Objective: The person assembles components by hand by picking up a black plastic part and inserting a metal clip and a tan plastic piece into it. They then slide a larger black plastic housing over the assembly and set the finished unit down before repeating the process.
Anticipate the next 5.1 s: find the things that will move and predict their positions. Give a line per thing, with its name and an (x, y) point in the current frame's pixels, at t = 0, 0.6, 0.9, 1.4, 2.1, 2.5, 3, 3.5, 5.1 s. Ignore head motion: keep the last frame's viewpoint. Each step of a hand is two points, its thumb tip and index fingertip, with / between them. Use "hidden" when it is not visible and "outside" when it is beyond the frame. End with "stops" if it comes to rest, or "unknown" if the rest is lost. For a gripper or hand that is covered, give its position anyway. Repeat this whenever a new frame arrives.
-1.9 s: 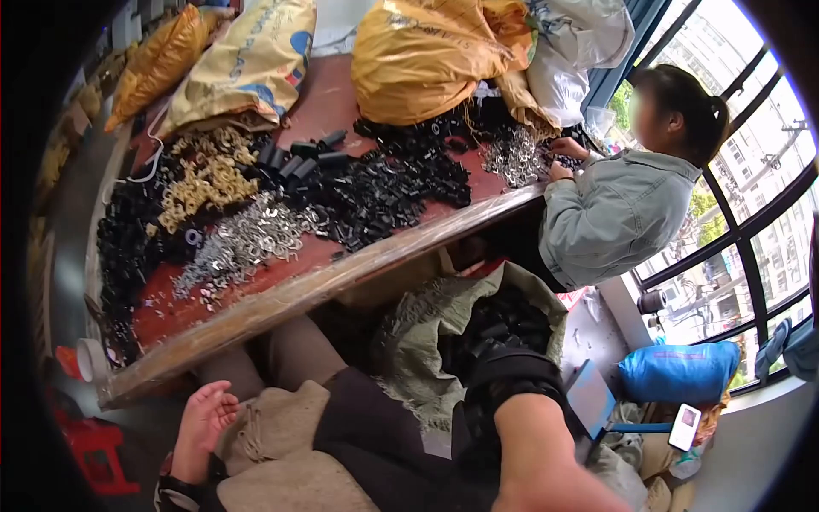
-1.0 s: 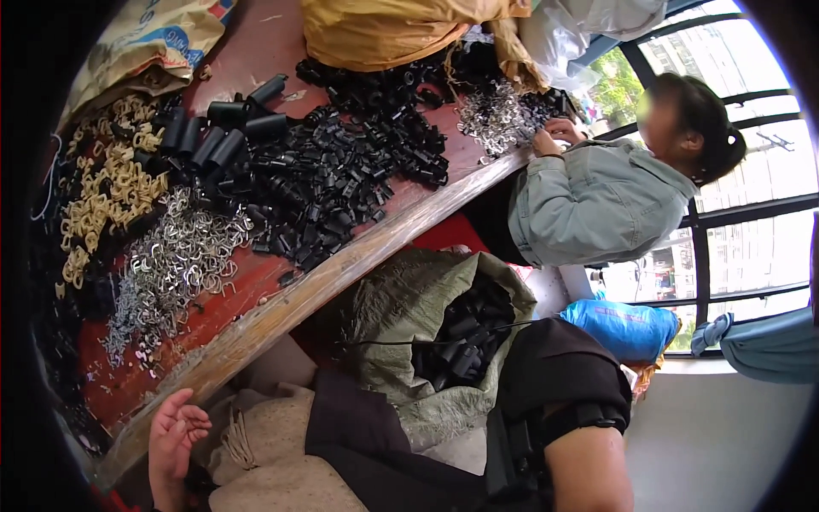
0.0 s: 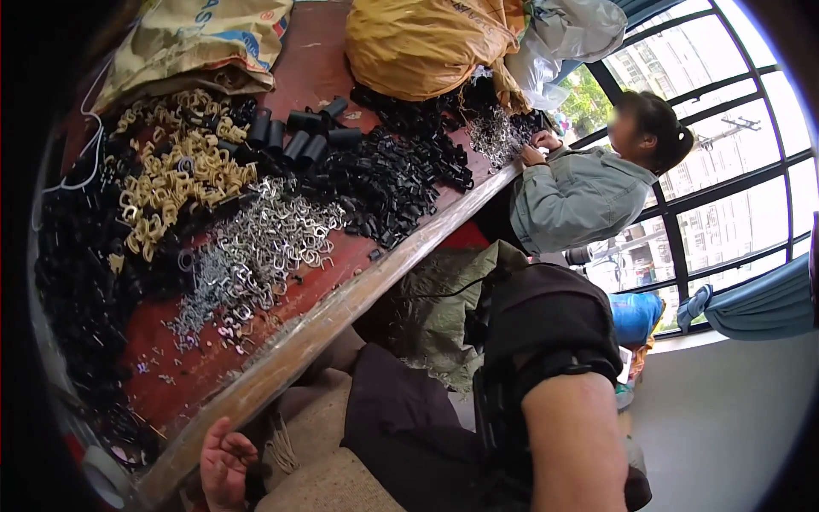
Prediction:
black plastic inner part: hidden hidden hidden hidden hidden hidden hidden (188, 270) (182, 313)
left hand: (222, 460)/(223, 417) (234, 448)/(232, 406) (220, 385)/(222, 344) (204, 379)/(215, 356) (203, 391)/(214, 359) (206, 393)/(212, 357) (207, 372)/(207, 353) (186, 286)/(171, 258) (185, 328)/(178, 312)

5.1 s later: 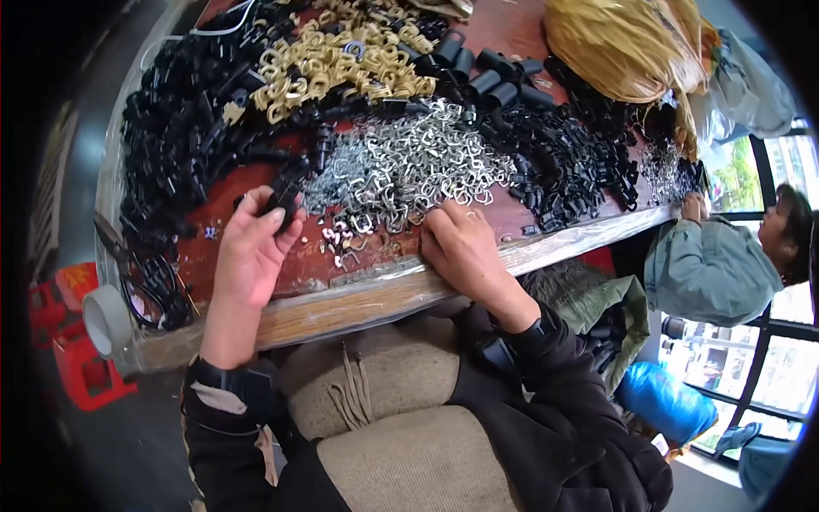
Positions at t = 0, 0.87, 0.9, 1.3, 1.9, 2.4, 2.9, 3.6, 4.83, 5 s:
black plastic inner part: (287, 195) (399, 236) (399, 238) (406, 257) (403, 252) (399, 253) (397, 250) (390, 252) stops
left hand: (282, 212)/(282, 192) (377, 245)/(394, 223) (375, 246)/(392, 224) (390, 271)/(403, 253) (389, 265)/(403, 251) (381, 263)/(394, 248) (382, 263)/(394, 246) (379, 265)/(386, 254) (371, 255)/(387, 246) (374, 257)/(388, 246)
right hand: (431, 230)/(435, 226) (421, 250)/(422, 244) (421, 253)/(422, 246) (417, 274)/(415, 267) (415, 269)/(411, 260) (414, 297)/(405, 269) (419, 300)/(406, 262) (412, 304)/(397, 261) (454, 202)/(463, 196) (450, 204)/(456, 197)

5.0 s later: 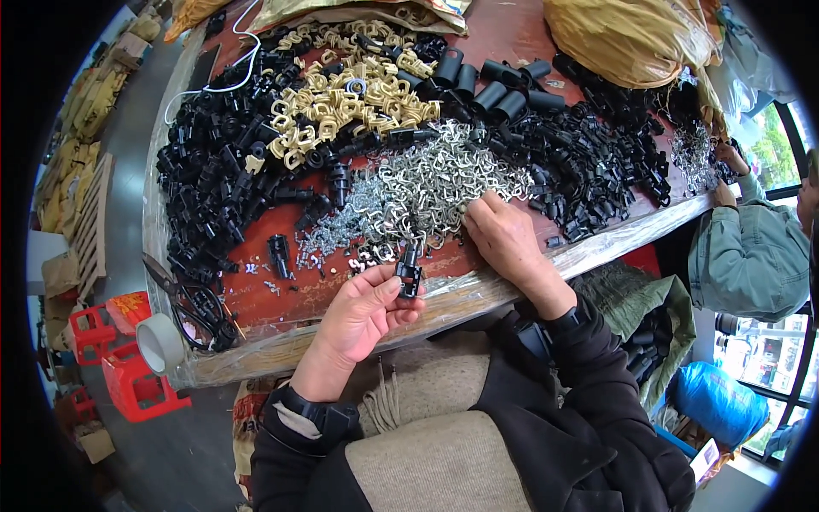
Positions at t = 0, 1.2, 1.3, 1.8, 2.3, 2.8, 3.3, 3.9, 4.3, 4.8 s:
black plastic inner part: (408, 269) (405, 273) (407, 274) (427, 285) (416, 281) (388, 270) (391, 266) (368, 262) (355, 264) (368, 261)
U-shaped metal clip: hidden (475, 235) (462, 257) (431, 301) hidden hidden hidden hidden hidden hidden
left hand: (393, 281)/(408, 269) (395, 288)/(405, 272) (397, 289)/(409, 273) (409, 298)/(426, 281) (404, 301)/(415, 282) (381, 286)/(391, 272) (383, 285)/(392, 269) (355, 275)/(365, 261) (342, 279)/(365, 255) (353, 275)/(373, 256)
right hand: (470, 221)/(475, 214) (484, 230)/(479, 238) (472, 248)/(471, 250) (445, 293)/(443, 288) (444, 289)/(450, 272) (517, 204)/(519, 193) (442, 120)/(436, 110) (410, 215)/(418, 204) (395, 272)/(388, 265) (406, 283)/(402, 268)

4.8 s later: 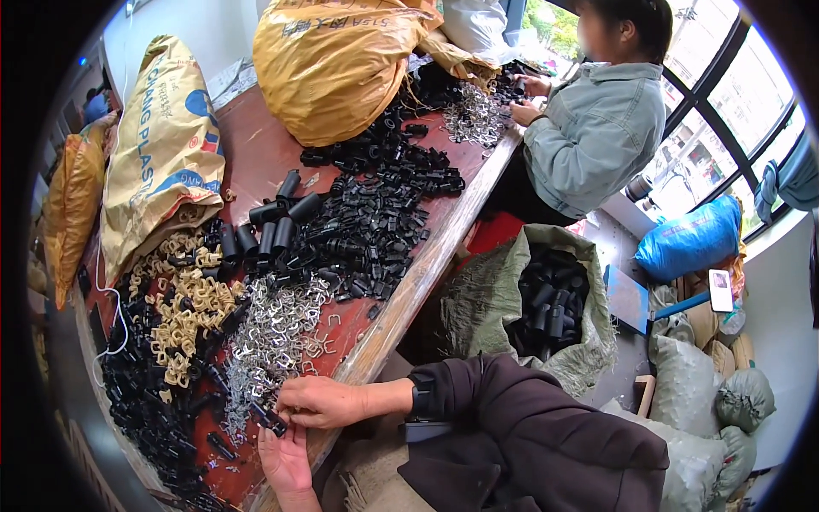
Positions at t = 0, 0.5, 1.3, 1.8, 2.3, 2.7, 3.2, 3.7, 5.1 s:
left hand: (265, 434)/(269, 413) (267, 433)/(265, 414) (275, 428)/(273, 416) (269, 428)/(275, 413) (265, 428)/(275, 417) (267, 428)/(277, 417) (270, 422)/(280, 414) (267, 419)/(282, 413) (281, 430)/(288, 415)
right hand: (295, 419)/(286, 411) (296, 421)/(292, 410) (286, 414)/(289, 412) (277, 415)/(282, 412) (274, 415)/(279, 411) (271, 409)/(280, 409) (275, 406)/(279, 409) (271, 397)/(277, 400) (335, 306)/(336, 301)

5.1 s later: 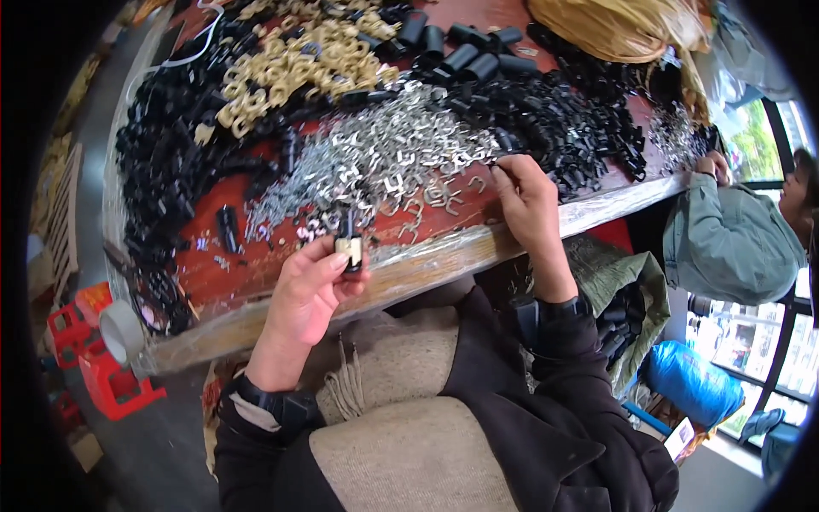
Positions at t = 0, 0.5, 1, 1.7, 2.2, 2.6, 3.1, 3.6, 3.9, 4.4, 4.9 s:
black plastic inner part: (348, 242) (377, 252) (374, 265) (341, 250) (332, 258) (336, 254) (321, 250) (363, 280) (362, 295) (357, 285) (354, 284)
tan plastic piece: (348, 251) (382, 263) (372, 261) (337, 263) (328, 264) (332, 261) (313, 260) (363, 274) (364, 290) (358, 282) (358, 282)
black cylindrical housing: (517, 65) (517, 65) (517, 65) (517, 65) (501, 65) (529, 50) (500, 131) (413, 273) (406, 291) (396, 289) (397, 303)
small black plastic piece: (493, 164) (396, 268) (375, 258) hidden hidden hidden hidden hidden hidden hidden hidden
left hand: (337, 256)/(354, 243) (365, 271)/(378, 255) (359, 272)/(375, 257) (329, 260)/(348, 240) (316, 259)/(332, 240) (320, 260)/(330, 240) (305, 260)/(312, 238) (364, 282)/(373, 261) (368, 299)/(375, 274) (371, 306)/(365, 250) (374, 309)/(353, 231)
right hand: (494, 172)/(495, 168) (407, 270)/(409, 264) (379, 272)/(375, 241) (476, 136)/(477, 112) (508, 85)/(515, 66) (529, 59)/(542, 42) (507, 123)/(478, 117) (407, 305)/(389, 256) (396, 320)/(380, 275) (381, 309)/(376, 259) (414, 358)/(350, 252)

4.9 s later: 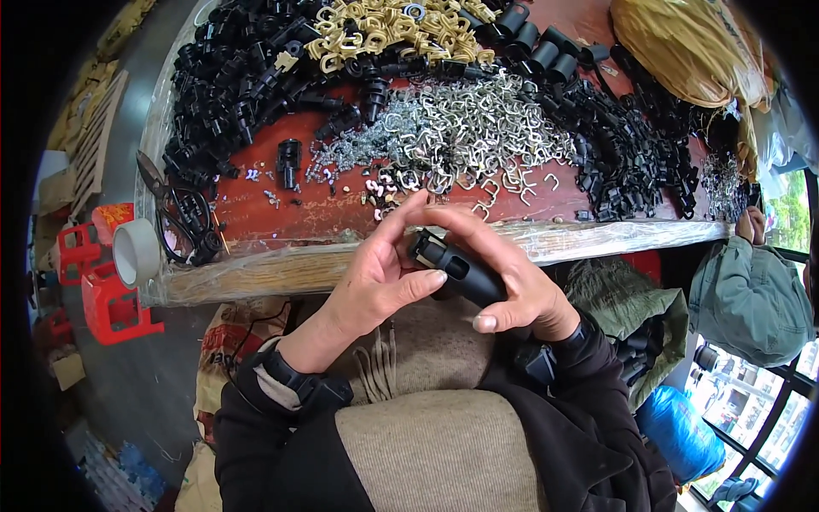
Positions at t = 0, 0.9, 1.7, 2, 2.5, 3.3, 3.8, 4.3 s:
black plastic inner part: (288, 164) (288, 164) (288, 164) (288, 164) (288, 164) (300, 152) (286, 154) (280, 182)
black cylindrical housing: (468, 275) (468, 269) (477, 266) (430, 262) (435, 288) (652, 326) hidden hidden
left hand: (442, 277)/(429, 195) (437, 264)/(426, 200) (442, 266)/(416, 194) (391, 198)/(372, 155) (407, 201)/(432, 162) (316, 190)/(307, 150) (307, 192)/(302, 155) (301, 183)/(282, 166)
right hand: (483, 333)/(428, 214) (510, 237)/(427, 204) (503, 239)/(436, 224) (421, 277)/(400, 256) (395, 314)/(391, 289) (673, 304)/(657, 300) (633, 259)/(638, 249) (441, 211)/(433, 196)

